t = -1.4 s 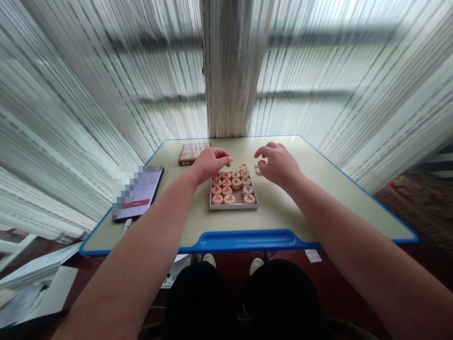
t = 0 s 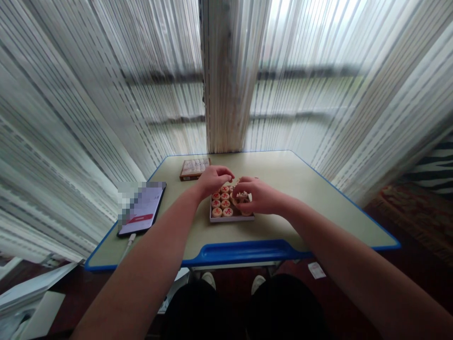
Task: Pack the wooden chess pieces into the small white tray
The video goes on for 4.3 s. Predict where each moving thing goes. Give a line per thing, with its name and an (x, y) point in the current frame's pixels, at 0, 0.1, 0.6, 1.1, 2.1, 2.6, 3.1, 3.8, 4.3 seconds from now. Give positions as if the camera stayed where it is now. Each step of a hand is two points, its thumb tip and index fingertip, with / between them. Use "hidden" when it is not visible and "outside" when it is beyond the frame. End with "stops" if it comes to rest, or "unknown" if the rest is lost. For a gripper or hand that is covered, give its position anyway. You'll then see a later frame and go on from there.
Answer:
right hand: (241, 205)/(234, 199) (240, 205)/(233, 200) (241, 204)/(234, 205) (237, 209)/(235, 209) (237, 208)/(235, 207) (234, 208)/(238, 206) (235, 207)/(237, 204) (248, 205)/(242, 211) (241, 209)/(234, 215)

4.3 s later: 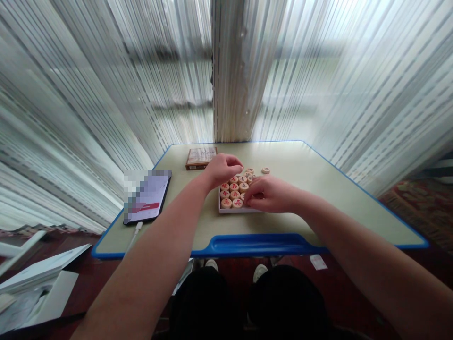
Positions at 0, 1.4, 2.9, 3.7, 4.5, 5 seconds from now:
round wooden chess piece: (250, 171) (253, 165) (249, 164) (245, 193) stops
left hand: (242, 169)/(243, 170) (240, 165)/(240, 166) (251, 169)/(249, 163) (240, 170)/(244, 169) (241, 172)/(244, 171) (237, 168)/(239, 168)
right hand: (252, 201)/(245, 207) (254, 165)/(253, 163) (250, 167)/(250, 162) (248, 194)/(246, 189) (250, 180)/(250, 181) (267, 172)/(262, 170)

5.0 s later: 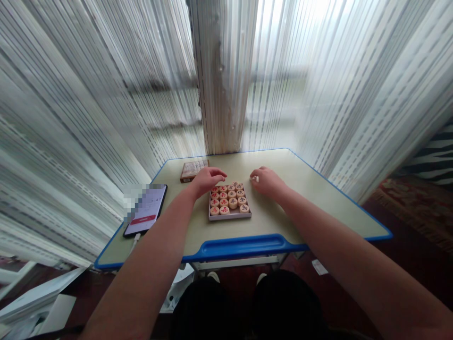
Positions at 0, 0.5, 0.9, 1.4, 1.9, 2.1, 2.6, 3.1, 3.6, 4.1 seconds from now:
round wooden chess piece: (254, 178) (243, 178) (236, 173) (234, 167) (234, 170) (233, 169) (240, 175) (239, 191) (233, 208) hidden
left hand: (224, 178)/(227, 178) (229, 178)/(231, 177) (235, 176)/(234, 173) (238, 174)/(238, 168) (237, 174)/(238, 169) (237, 173)/(237, 169) (235, 179)/(235, 171) (226, 170)/(225, 169) (218, 193)/(218, 193) (228, 207)/(229, 202)
right hand: (253, 179)/(250, 178) (243, 179)/(242, 177) (239, 176)/(235, 169) (239, 175)/(232, 161) (237, 174)/(232, 171) (236, 174)/(232, 171) (240, 180)/(240, 175) (239, 194)/(237, 191) (234, 208)/(232, 206) (235, 211)/(232, 209)

